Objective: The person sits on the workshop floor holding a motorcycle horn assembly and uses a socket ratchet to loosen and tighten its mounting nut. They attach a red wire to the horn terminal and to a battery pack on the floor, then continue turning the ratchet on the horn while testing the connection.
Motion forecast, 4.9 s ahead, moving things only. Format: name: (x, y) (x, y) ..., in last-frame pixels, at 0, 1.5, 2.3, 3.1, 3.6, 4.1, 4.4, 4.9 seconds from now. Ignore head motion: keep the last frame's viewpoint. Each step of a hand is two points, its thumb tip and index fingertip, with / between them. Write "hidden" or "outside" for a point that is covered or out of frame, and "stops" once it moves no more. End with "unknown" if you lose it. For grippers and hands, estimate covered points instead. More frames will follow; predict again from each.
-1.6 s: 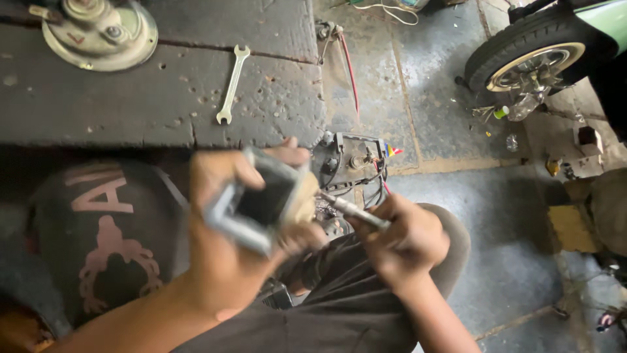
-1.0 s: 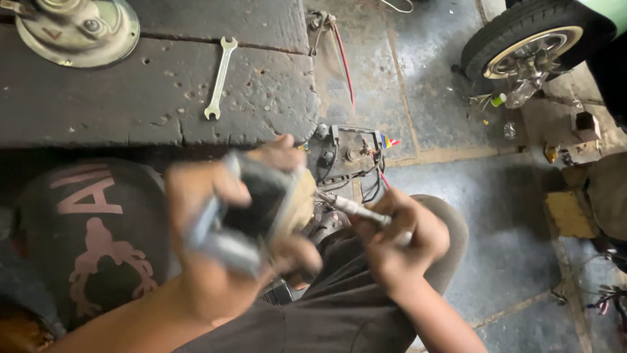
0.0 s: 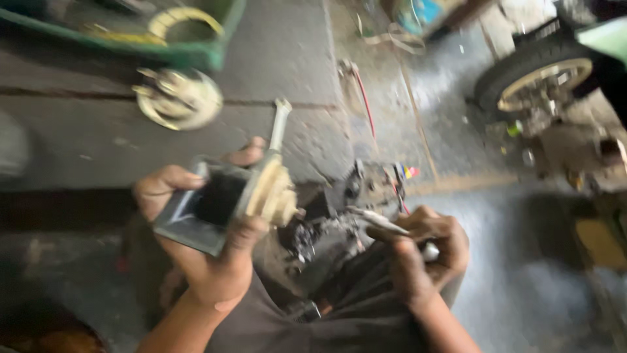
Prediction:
black and brass motorcycle horn: (230, 201) (388, 254) (476, 126) (353, 160) (356, 162) (354, 172) (363, 169) (368, 166)
socket ratchet with extension: (404, 235) (312, 128) stops
red wire: (368, 113) (368, 113) (368, 113) (416, 175) (405, 171) (379, 133) (381, 127) (384, 123)
left hand: (261, 227)/(200, 188) (406, 269)/(358, 205) (507, 128)/(443, 87) (360, 157)/(347, 141) (360, 158)/(347, 144) (358, 169)/(344, 154) (368, 172)/(353, 156) (376, 168)/(359, 153)

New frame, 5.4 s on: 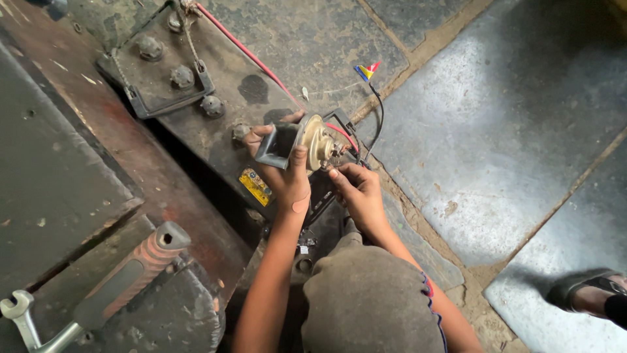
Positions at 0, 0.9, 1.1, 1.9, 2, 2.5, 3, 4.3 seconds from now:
socket ratchet with extension: (98, 306) (98, 306) (98, 306) (90, 328) (128, 336) hidden hidden hidden
red wire: (274, 78) (244, 67) (221, 102) stops
left hand: (304, 148)/(274, 129) (317, 146)/(282, 131) (339, 147)/(288, 122) unknown
right hand: (332, 173)/(331, 179) (342, 181)/(342, 176) (416, 176)/(413, 155) (147, 243)/(120, 213) (143, 239)/(129, 210) outside/(168, 261) outside unknown

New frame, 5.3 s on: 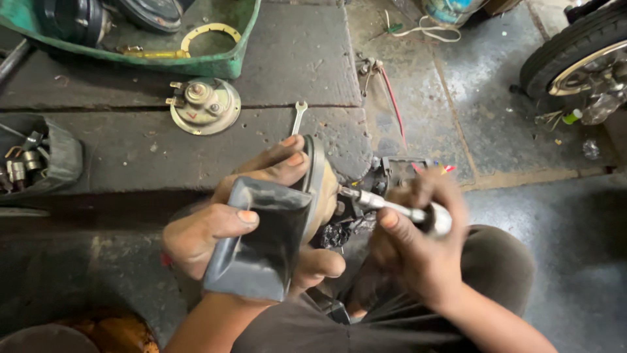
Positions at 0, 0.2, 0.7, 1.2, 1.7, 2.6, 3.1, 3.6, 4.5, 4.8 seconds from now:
black and brass motorcycle horn: (274, 224) (283, 203) (290, 224) (275, 237) (280, 243) (285, 223) (291, 243) (234, 206) (430, 150) (413, 158)
socket ratchet with extension: (421, 216) (409, 222) (427, 241) (432, 240) (429, 237) (424, 251) (439, 246) (436, 211) (277, 130) (277, 130)
left hand: (333, 252)/(256, 202) (327, 239)/(250, 187) (339, 247)/(270, 206) (296, 237)/(310, 174) (267, 242)/(310, 183) (274, 233)/(304, 184) (300, 233)/(345, 187) (201, 201)/(235, 138) (465, 151)/(440, 127) (432, 159)/(411, 139)
right hand: (383, 213)/(424, 205) (363, 214)/(416, 225) (386, 225)/(433, 228) (387, 242)/(422, 240) (389, 233)/(433, 221) (392, 250)/(437, 253) (399, 240)/(418, 236) (392, 192)/(435, 186) (478, 204)/(476, 199) (451, 237)/(454, 230)

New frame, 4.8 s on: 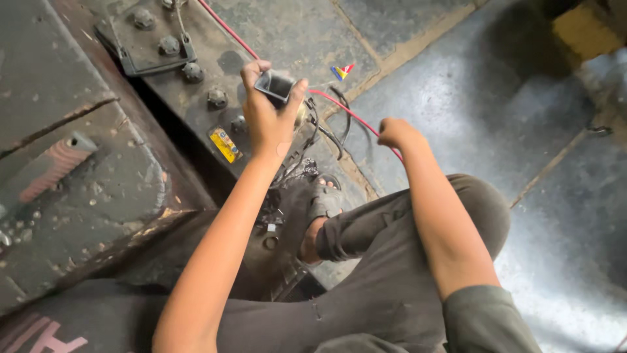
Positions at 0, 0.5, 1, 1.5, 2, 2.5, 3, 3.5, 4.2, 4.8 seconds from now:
black and brass motorcycle horn: (280, 93) (256, 100) (249, 105) (269, 94) (273, 89) (272, 91) (299, 57) hidden outside outside
socket ratchet with extension: (25, 191) (25, 191) (25, 191) (25, 191) (25, 191) (25, 191) (25, 191) (3, 201) (123, 139) (159, 208)
red wire: (328, 96) (306, 89) (299, 92) (323, 109) (325, 113) (325, 112) (240, 45) (228, 39) (204, 28) (204, 28)
left hand: (302, 85)/(267, 71) (263, 88)/(229, 72) (261, 95)/(227, 82) (289, 88)/(252, 62) (293, 87)/(255, 58) (293, 89)/(255, 60) (335, 61)/(291, 19) unknown
right hand: (374, 143)/(376, 133) (384, 151)/(397, 139) (368, 153)/(367, 155) (349, 165)/(349, 166) (315, 149)/(334, 158) (314, 148)/(335, 156) (355, 147)/(348, 139) (66, 178)/outside (157, 154)/(150, 132) (184, 213)/(189, 188)

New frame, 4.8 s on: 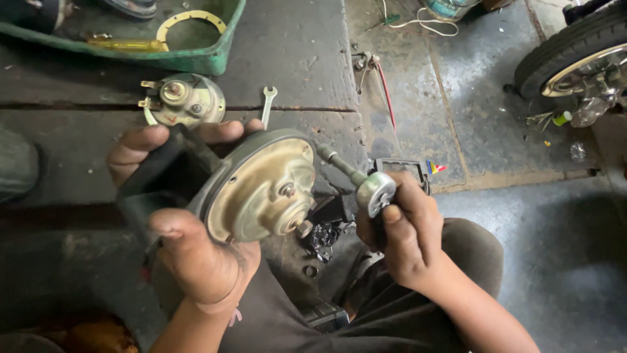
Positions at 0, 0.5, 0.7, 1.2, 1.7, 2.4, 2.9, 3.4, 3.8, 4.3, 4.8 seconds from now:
black and brass motorcycle horn: (225, 188) (226, 184) (228, 187) (252, 197) (258, 199) (266, 227) (269, 224) (284, 232) (294, 245) (287, 233) (291, 227)
socket ratchet with extension: (375, 199) (408, 223) (422, 247) (443, 253) (434, 248) (422, 239) (400, 247) (430, 254) (444, 261) (407, 244) (415, 247)
left hand: (161, 226)/(171, 138) (183, 222)/(172, 135) (201, 224)/(180, 139) (245, 227)/(205, 145) (255, 230)/(205, 158) (282, 246)/(219, 189) (325, 251)/(242, 202) (344, 253)/(263, 204) (349, 278)/(271, 218) (348, 268)/(262, 205) (352, 249)/(272, 201)
right hand: (393, 211)/(369, 196) (391, 252)/(400, 216) (408, 266)/(415, 238) (411, 246)/(428, 235) (399, 233)/(420, 236) (392, 225)/(400, 226) (401, 223)/(396, 240) (413, 233)/(414, 240) (413, 245)/(425, 233) (392, 236)/(409, 238) (389, 224)/(403, 212)

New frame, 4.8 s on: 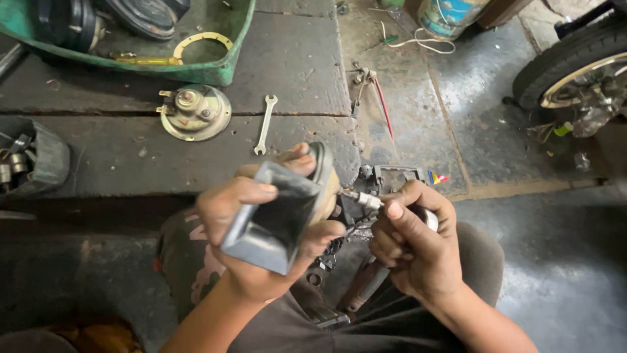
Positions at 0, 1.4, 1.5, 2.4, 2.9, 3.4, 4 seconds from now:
black and brass motorcycle horn: (284, 208) (287, 191) (288, 193) (283, 181) (283, 184) (269, 180) (274, 177)
socket ratchet with extension: (402, 235) (386, 212) (393, 216) (384, 204) (390, 208) (373, 203) (372, 219)
left hand: (338, 229)/(267, 183) (318, 206)/(269, 170) (319, 211)/(270, 174) (312, 185)/(267, 160) (311, 184)/(266, 161) (301, 173)/(258, 154) (305, 174)/(258, 149)
right hand: (379, 218)/(393, 206) (373, 198)/(383, 204) (362, 206)/(376, 208) (360, 196)/(379, 206) (350, 196)/(379, 204) (348, 197)/(372, 205) (349, 204)/(373, 210)

